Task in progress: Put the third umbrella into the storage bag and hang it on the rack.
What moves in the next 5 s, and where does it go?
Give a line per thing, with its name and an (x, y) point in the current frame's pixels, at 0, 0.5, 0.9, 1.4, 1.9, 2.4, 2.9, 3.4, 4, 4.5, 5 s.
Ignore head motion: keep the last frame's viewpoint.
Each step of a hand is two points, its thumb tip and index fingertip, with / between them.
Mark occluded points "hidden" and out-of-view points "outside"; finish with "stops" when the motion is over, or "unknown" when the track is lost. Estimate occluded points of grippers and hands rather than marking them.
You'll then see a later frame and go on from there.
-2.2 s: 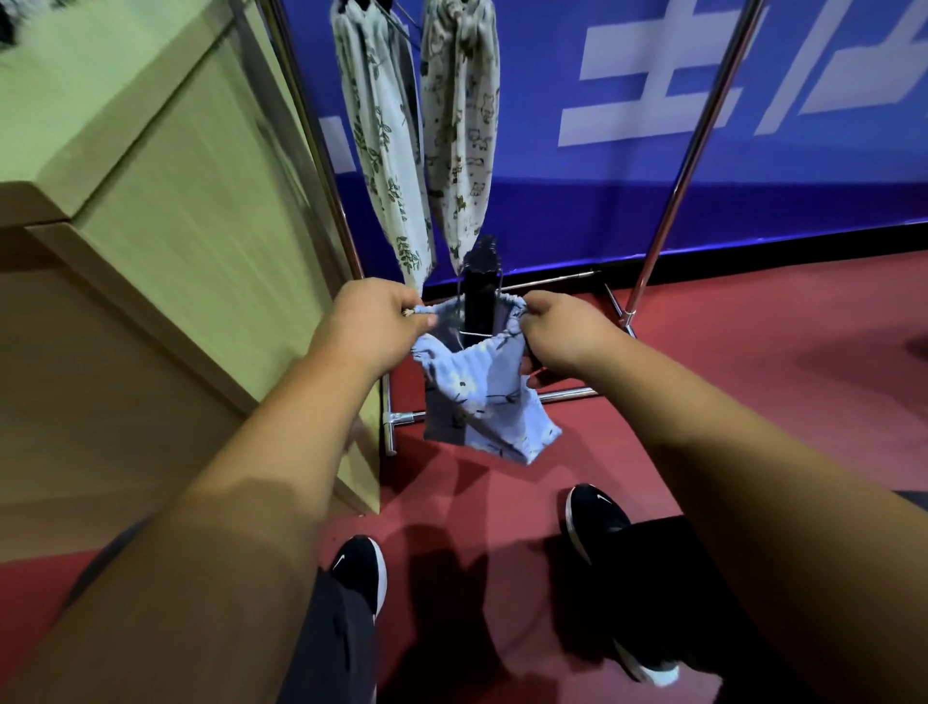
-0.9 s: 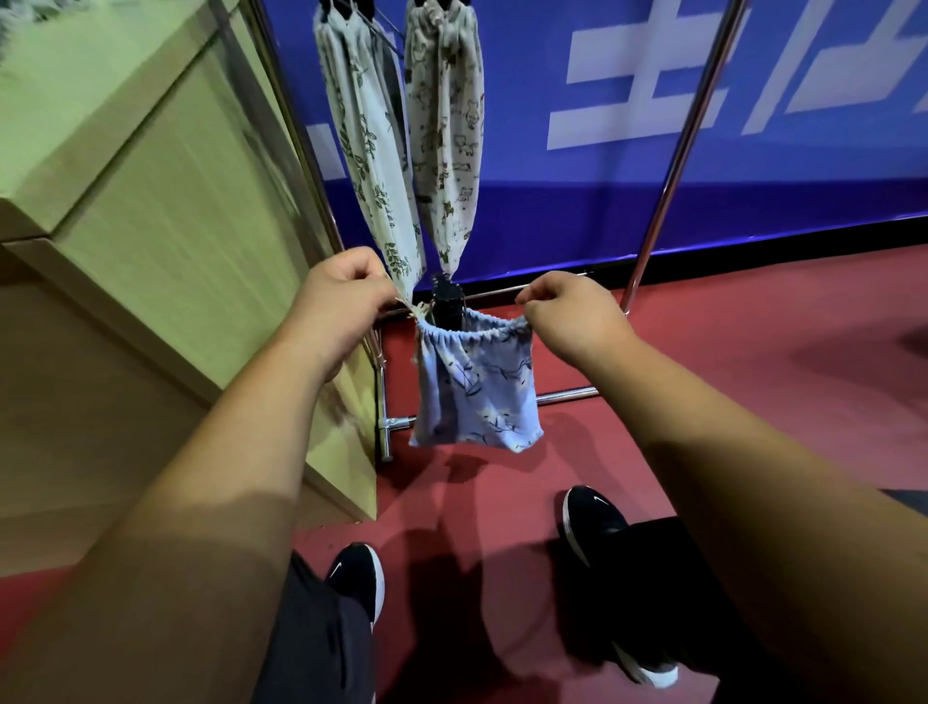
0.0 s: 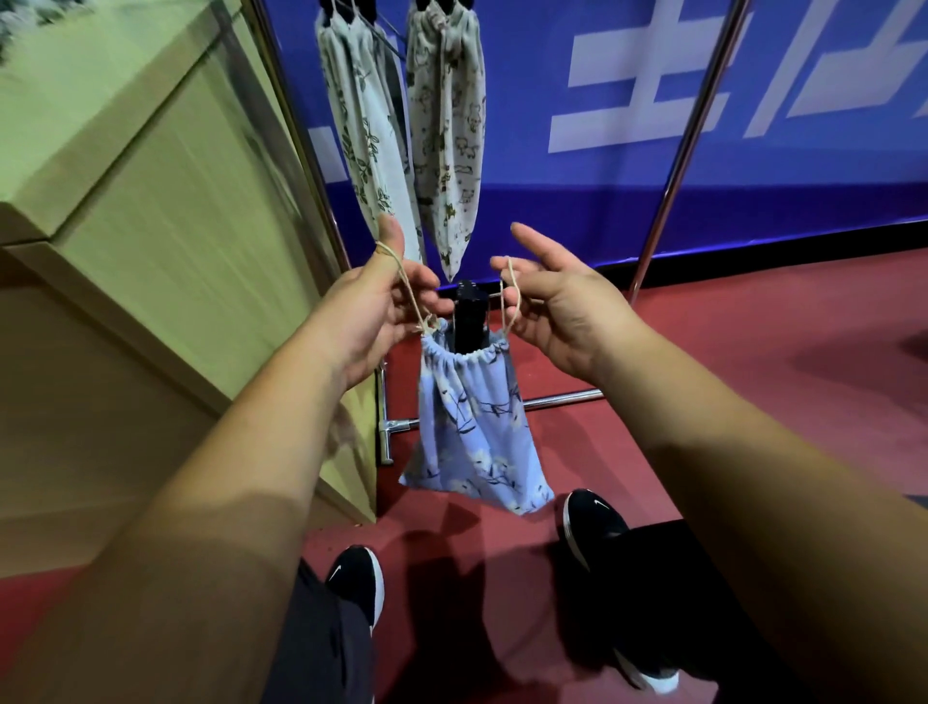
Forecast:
light blue floral drawstring bag: (474, 421) (515, 403) (474, 396) (473, 388) (479, 387) (500, 427) (476, 403) (476, 431) (477, 422) (507, 413) (477, 466)
black hand pump (umbrella): (468, 316) (458, 326) (465, 305) (456, 298) (459, 327) (468, 334) (450, 353) (460, 344) (480, 368) (483, 338) (464, 381)
left hand: (394, 217)/(435, 285) (406, 234)/(436, 328) (386, 216)/(449, 296) (266, 235)/(327, 288) (356, 214)/(396, 274) (406, 241)/(396, 290) (369, 215)/(393, 298) (363, 205)/(370, 298) (430, 237)/(412, 281) (454, 268)/(472, 235) (455, 305)/(476, 291)
right hand: (503, 284)/(507, 236) (543, 223)/(492, 295) (550, 224)/(515, 293) (592, 282)/(567, 299) (554, 231)/(532, 275) (542, 271)/(545, 304) (535, 239)/(528, 292) (519, 294)/(549, 314) (488, 256)/(496, 300) (469, 236)/(467, 259) (454, 284)/(459, 295)

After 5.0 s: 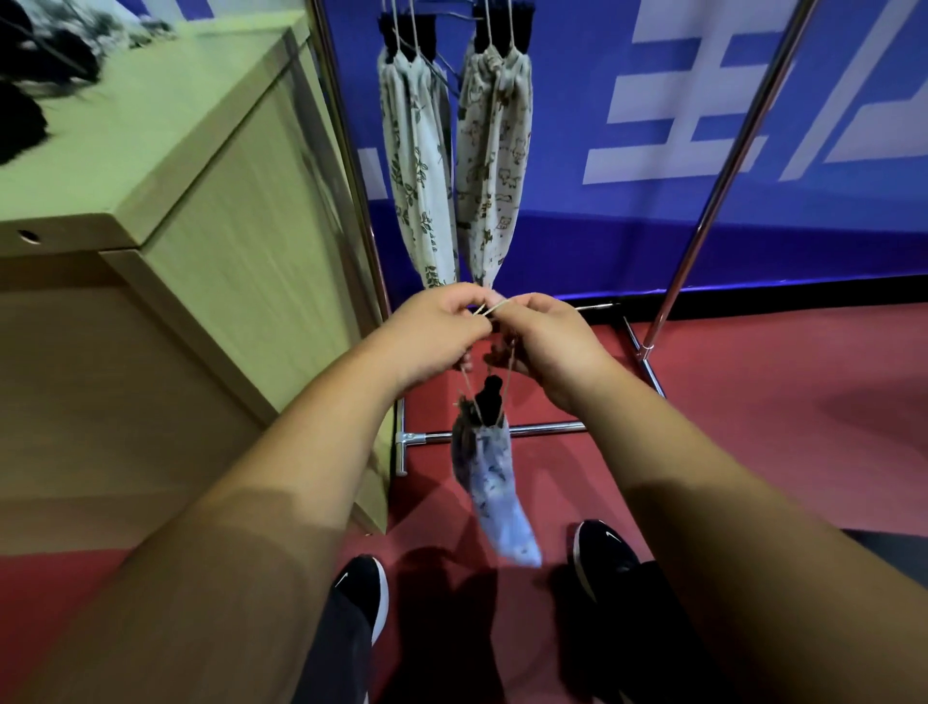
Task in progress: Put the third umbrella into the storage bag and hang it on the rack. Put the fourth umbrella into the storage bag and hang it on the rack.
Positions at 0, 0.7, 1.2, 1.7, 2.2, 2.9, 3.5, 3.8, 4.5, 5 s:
light blue floral drawstring bag: (493, 486) (514, 503) (557, 404) (643, 185) (565, 154) (565, 93) stops
black hand pump (umbrella): (489, 401) (514, 382) (612, 208) outside outside outside stops
left hand: (488, 328)/(510, 316) (479, 269)/(497, 273) outside outside outside outside outside outside outside outside
right hand: (488, 308)/(492, 318) (507, 274)/(511, 297) outside outside outside outside outside outside/(52, 31) (121, 44)/(130, 67) (157, 43)/(166, 59)

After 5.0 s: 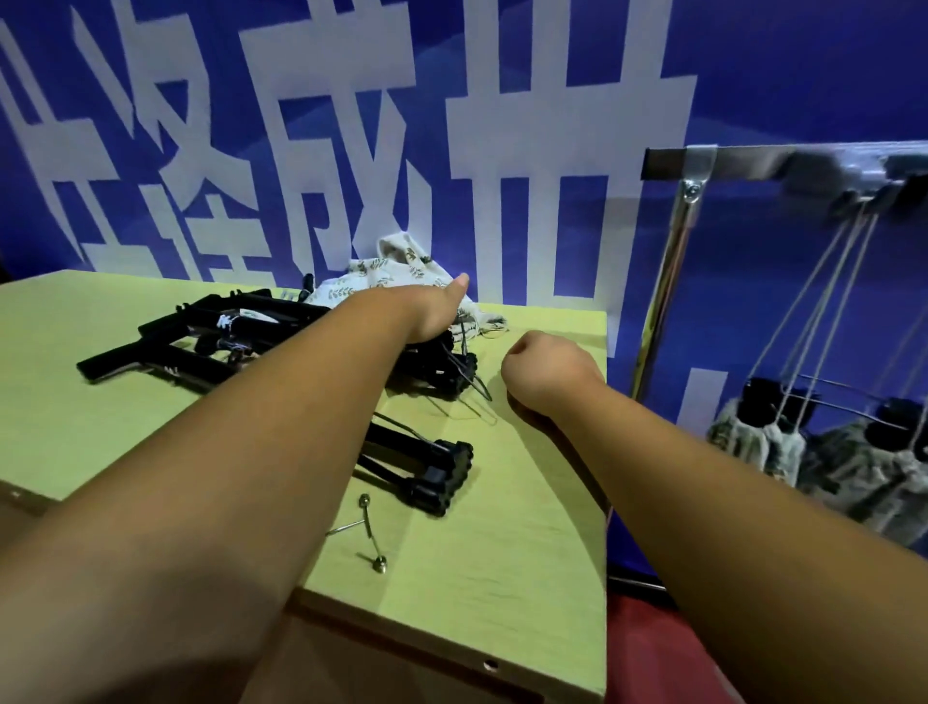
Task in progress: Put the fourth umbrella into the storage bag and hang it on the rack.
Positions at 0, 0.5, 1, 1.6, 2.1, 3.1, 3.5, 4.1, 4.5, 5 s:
white leaf-print drawstring bag: (392, 273) (421, 288) (409, 266) (464, 241) (639, 311) outside outside outside outside outside
left hand: (462, 274)/(427, 298) (393, 296)/(395, 296) (390, 199)/(404, 190) (505, 110)/(506, 108) outside outside (515, 686)/outside (278, 615)/(211, 702) (303, 583)/(292, 621) (315, 590)/(297, 618)
right hand: (521, 359)/(518, 366) (516, 360)/(517, 366) (488, 323)/(510, 365) (525, 254)/(549, 273) outside/(918, 141) unknown

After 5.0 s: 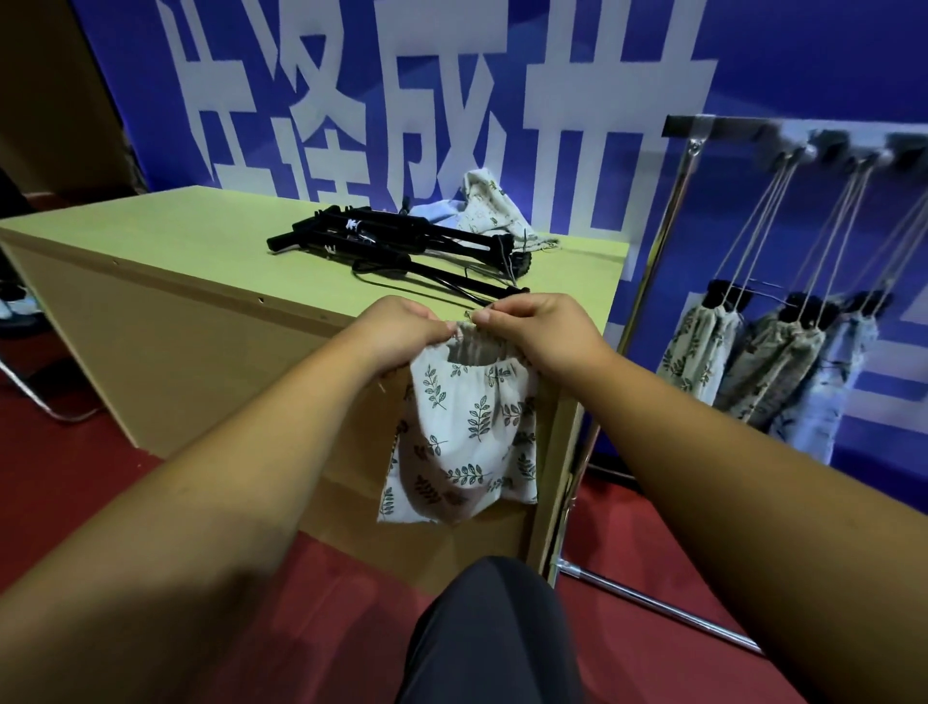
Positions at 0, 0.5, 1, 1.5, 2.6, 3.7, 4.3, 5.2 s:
white leaf-print drawstring bag: (463, 428) (491, 418) (590, 462) (625, 586) (579, 678) stops
black hand pump (umbrella): (389, 260) (389, 260) (389, 260) (389, 260) (389, 260) (389, 260) (381, 254) (432, 124)
left hand: (458, 325)/(444, 343) (524, 313)/(517, 325) (648, 367)/(629, 373) (630, 545)/(620, 539) (625, 533)/(620, 541) (404, 291)/(408, 301) (401, 277)/(405, 280) (459, 103)/(473, 138)
right hand: (477, 314)/(481, 321) (552, 334)/(550, 335) (696, 372)/(693, 367) (710, 570)/(705, 570) (668, 504)/(652, 509) (483, 285)/(471, 268) (455, 275)/(453, 268) (511, 234)/(536, 226)

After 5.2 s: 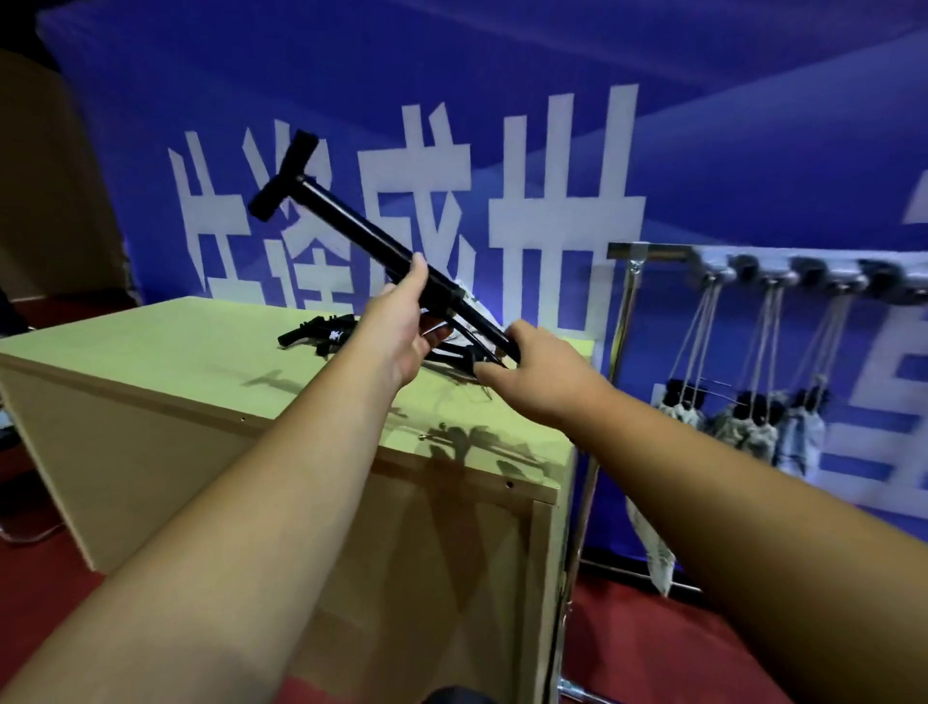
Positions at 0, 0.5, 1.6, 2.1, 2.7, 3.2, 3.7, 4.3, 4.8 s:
black hand pump (umbrella): (403, 264) (598, 270) (712, 597) (713, 633) (729, 622) (722, 648) (712, 660) (725, 659) (742, 679)
left hand: (424, 257)/(439, 279) (646, 260)/(633, 280) (745, 662)/(720, 630) (689, 658)/(705, 656) (692, 586)/(700, 578) (695, 572)/(701, 564) (686, 555)/(683, 547) (677, 549)/(668, 532) (680, 593)/(678, 561)
right hand: (474, 364)/(497, 352) (681, 454)/(722, 502) (723, 546)/(733, 538) (703, 552)/(705, 547) (720, 569)/(724, 577) (708, 618)/(713, 617) (701, 643)/(709, 636) (676, 575)/(681, 588) (686, 626)/(694, 640)

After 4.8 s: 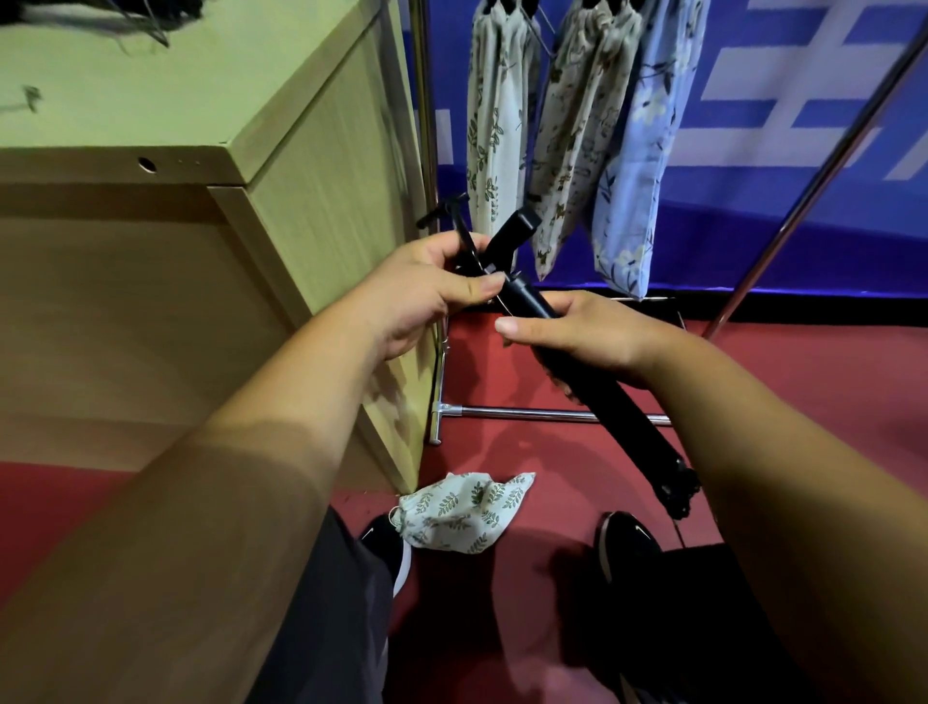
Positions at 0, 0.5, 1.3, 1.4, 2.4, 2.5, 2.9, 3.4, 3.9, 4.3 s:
white leaf-print drawstring bag: (463, 512) (463, 512) (463, 512) (463, 512) (463, 512) (463, 512) (463, 512) (452, 506) (479, 505) (532, 499)
black hand pump (umbrella): (573, 363) (563, 354) (546, 328) (545, 325) (581, 408) (573, 438) (550, 534) (518, 554) (529, 550) (593, 513)
left hand: (497, 289)/(500, 253) (508, 261)/(498, 266) (536, 387)/(525, 354) (532, 399)/(522, 368) (487, 425)/(472, 423) (477, 445)/(460, 444) (434, 510)/(420, 510) (424, 520)/(420, 513) (479, 485)/(474, 481) (549, 417)/(555, 424)
right hand: (496, 324)/(515, 339) (499, 318)/(509, 314) (550, 263)/(548, 262) (551, 257)/(550, 257) (523, 337)/(532, 352) (516, 375)/(526, 392) (498, 477)/(505, 486) (480, 507)/(491, 513) (496, 493)/(501, 500) (562, 445)/(567, 435)

